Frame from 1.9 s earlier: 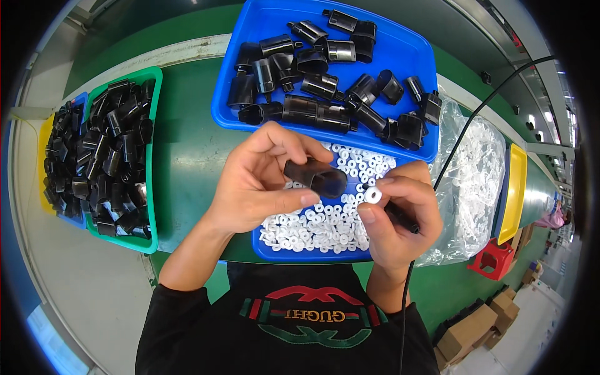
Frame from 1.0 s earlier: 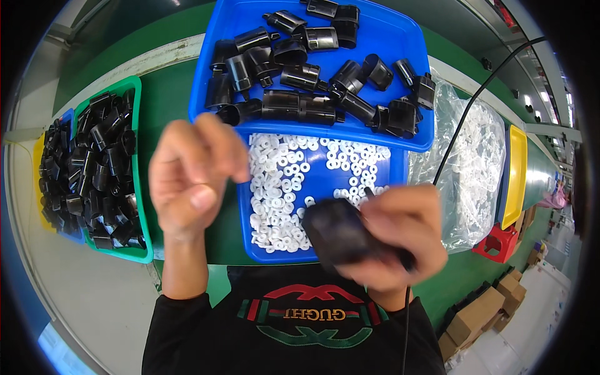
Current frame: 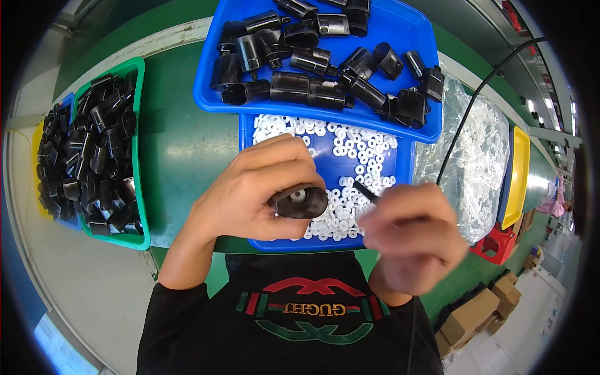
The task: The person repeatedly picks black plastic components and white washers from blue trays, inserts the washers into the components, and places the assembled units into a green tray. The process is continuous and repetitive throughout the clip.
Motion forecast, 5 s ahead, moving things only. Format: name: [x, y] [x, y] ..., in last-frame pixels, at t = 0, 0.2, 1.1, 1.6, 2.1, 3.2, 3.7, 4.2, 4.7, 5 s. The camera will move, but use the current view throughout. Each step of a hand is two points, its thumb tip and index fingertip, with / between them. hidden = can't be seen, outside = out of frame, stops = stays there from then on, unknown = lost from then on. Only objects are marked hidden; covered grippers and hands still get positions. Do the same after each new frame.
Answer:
black plastic component: [299, 202] [301, 206] [303, 208] [287, 199] [214, 2] outside outside hidden hidden hidden
black plastic component: outside outside outside outside outside outside [342, 115] [290, 147] [309, 169] [311, 172]
black rod tool: [369, 195] [372, 234] [319, 205] [307, 205] [368, 157] [356, 158] [370, 162] [379, 199] [369, 206] [367, 205]
white washer: hidden hidden hidden hidden hidden hidden hidden [336, 157] [320, 166] [310, 171]
left hand: [300, 208]/[313, 187] [302, 219]/[312, 193] [308, 225]/[322, 197] [298, 212]/[295, 191] outside/[219, 19] [321, 8]/outside [313, 135]/[362, 101] [289, 167]/[292, 130] [298, 189]/[315, 158] [305, 194]/[307, 153]
right hand: [371, 258]/[375, 236] [420, 322]/[448, 313] [341, 254]/[367, 278] [377, 301]/[400, 294] [303, 184]/[298, 165] [293, 171]/[296, 166] [311, 173]/[313, 162] [329, 170]/[338, 157] [310, 188]/[322, 163] [307, 193]/[321, 157]

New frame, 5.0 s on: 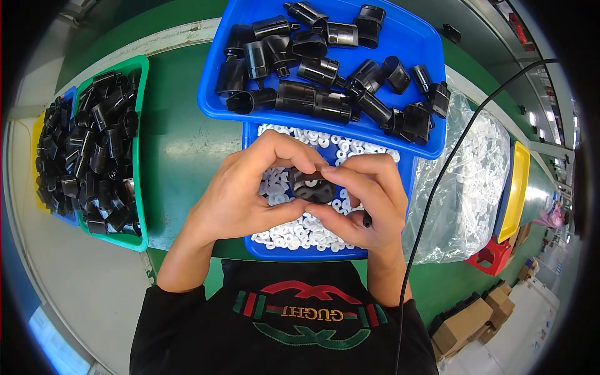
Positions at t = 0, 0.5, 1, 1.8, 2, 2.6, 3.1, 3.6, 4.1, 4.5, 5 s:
black plastic component: [312, 186] [337, 185] [326, 190] [298, 206] [298, 209] [300, 216] [299, 213] [304, 219] [296, 210] [302, 217] [298, 218]
black rod tool: [367, 219] [387, 224] [374, 225] [376, 223] [377, 222] [316, 216] hidden hidden hidden hidden hidden
white washer: [311, 183] [317, 185] [324, 187] [293, 201] hidden hidden hidden hidden hidden hidden hidden
left hand: [305, 205]/[309, 166] [245, 181]/[223, 165] [261, 185]/[244, 176] [293, 225]/[311, 192] [293, 215]/[303, 198] [307, 221]/[308, 199] [314, 220]/[309, 195] [314, 223]/[314, 200] [312, 210]/[309, 186] [313, 217]/[311, 195] [316, 221]/[309, 196]
right hand: [307, 204]/[323, 171] [326, 200]/[349, 171] [318, 201]/[333, 177] [348, 223]/[346, 204] [420, 295]/[422, 302] [339, 271]/[354, 284] [321, 255]/[356, 266] [327, 266]/[357, 279] [323, 236]/[345, 252] [344, 246]/[357, 267] [327, 252]/[351, 268]

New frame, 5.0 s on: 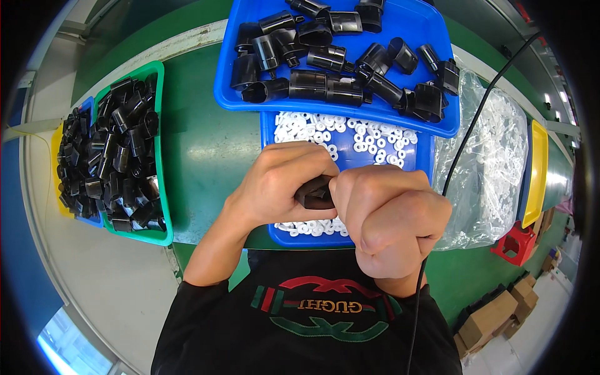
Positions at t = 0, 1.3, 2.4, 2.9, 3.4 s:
black plastic component: [315, 193] [335, 212] outside outside outside
black plastic component: [309, 6] [309, 6] [309, 6] [311, 12] [310, 22]
black rod tool: hidden [412, 211] [388, 147] [396, 148] [400, 151]
left hand: [337, 204]/[328, 178] [321, 195]/[314, 175] outside [317, 26]/[310, 3] [321, 33]/[308, 16]
right hand: [346, 228]/[371, 245] [445, 275]/[441, 274] [326, 175]/[333, 160] [335, 172]/[341, 165] [338, 179]/[344, 164]

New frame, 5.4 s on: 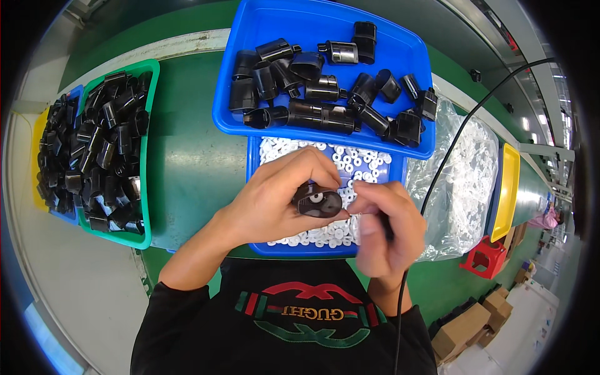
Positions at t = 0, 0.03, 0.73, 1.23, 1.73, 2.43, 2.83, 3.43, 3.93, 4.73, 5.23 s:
black plastic component: [317, 202] [316, 202] [314, 232] [309, 227] [318, 230] [294, 204] [241, 119] outside hidden hidden hidden
black plastic component: [341, 52] [341, 52] [341, 52] [341, 52] [341, 52] [341, 52] [341, 52] [341, 52] [341, 52] [331, 130] [322, 196]
black rod tool: [385, 225] [396, 226] [394, 215] [392, 257] [370, 234] [409, 243] [390, 182] [372, 174] [374, 173] hidden hidden
white washer: [316, 198] [317, 197] hidden hidden hidden hidden [269, 116] hidden hidden hidden hidden
left hand: [340, 218]/[334, 187] [341, 219]/[333, 189] [339, 235]/[333, 208] [336, 229]/[335, 214] [351, 237]/[341, 215] [316, 201]/[318, 187] [308, 131]/[270, 98] outside outside [320, 155]/[357, 114] [307, 214]/[339, 182]
right hand: [363, 213]/[358, 185] [375, 212]/[364, 187] [396, 236]/[389, 234] [439, 302]/[435, 311] [382, 290]/[404, 297] [391, 275]/[412, 273] [330, 182]/[331, 166] [317, 179]/[315, 162] [319, 180]/[322, 175] [327, 185]/[323, 172] [324, 224]/[357, 195]

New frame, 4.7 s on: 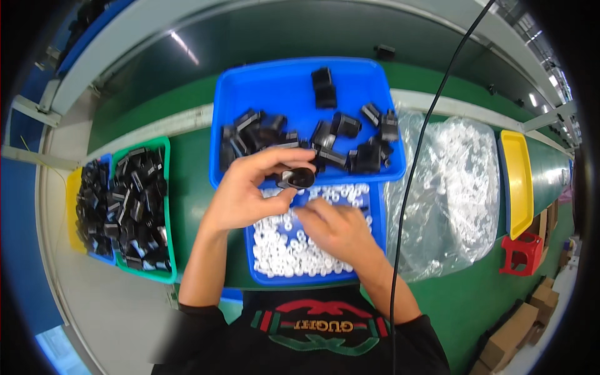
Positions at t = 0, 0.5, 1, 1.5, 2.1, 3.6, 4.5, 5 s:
black plastic component: [295, 177] [299, 231] [300, 235] [306, 248] [292, 245] [280, 235] [202, 58] [217, 71]
black rod tool: hidden hidden hidden [357, 212] [334, 217] [346, 256] [340, 210] [342, 212]
white washer: hidden [313, 238] [301, 233] hidden hidden hidden hidden hidden
left hand: [286, 200]/[308, 160] [287, 247]/[305, 218] [292, 252]/[299, 211] [270, 249]/[285, 212] [299, 253]/[306, 235] [298, 240]/[289, 234] [216, 56]/[202, 61] [234, 103]/[218, 87]
right hand: [312, 222]/[304, 211] [298, 253]/[313, 226] [294, 252]/[306, 222] [303, 262]/[315, 236] [327, 269]/[330, 248] [325, 281]/[342, 280] [290, 235]/[292, 231] [291, 235]/[291, 228]

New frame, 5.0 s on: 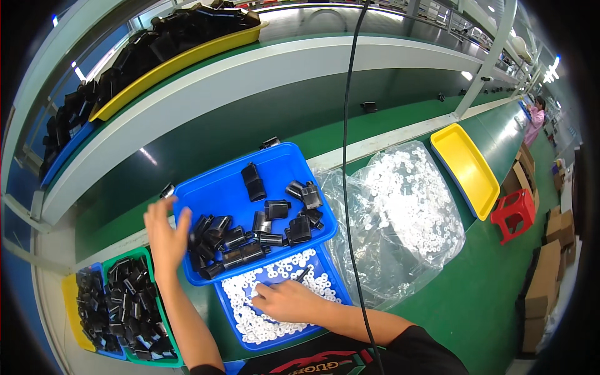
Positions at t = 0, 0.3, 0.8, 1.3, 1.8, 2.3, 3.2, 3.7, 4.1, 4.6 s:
black plastic component: [204, 250] [204, 251] [217, 263] [244, 290] [249, 296] [251, 298] [252, 301] [259, 301] [259, 311] [266, 313]
black rod tool: [303, 276] [307, 272] [309, 269] [299, 288] [294, 301] [292, 305] [289, 312] [296, 313] [288, 310] [275, 306]
white washer: hidden hidden hidden [268, 284] [264, 299] [266, 300] [253, 299] [262, 300] hidden hidden
left hand: [189, 213]/[174, 200] [214, 253]/[203, 236] [230, 272]/[214, 245] [260, 300]/[247, 274] [270, 303]/[247, 285] [273, 303]/[247, 287] [281, 309]/[248, 288] [233, 325]/[219, 292] [258, 323]/[261, 280] [277, 315]/[272, 307]
right hand: [266, 306]/[265, 300] [269, 300]/[266, 295] [274, 298]/[265, 293] [276, 290]/[267, 282] [274, 305]/[260, 295] [282, 304]/[265, 297] [265, 313]/[255, 290] [271, 309]/[263, 292] [272, 319]/[261, 299] [293, 339]/[311, 337]

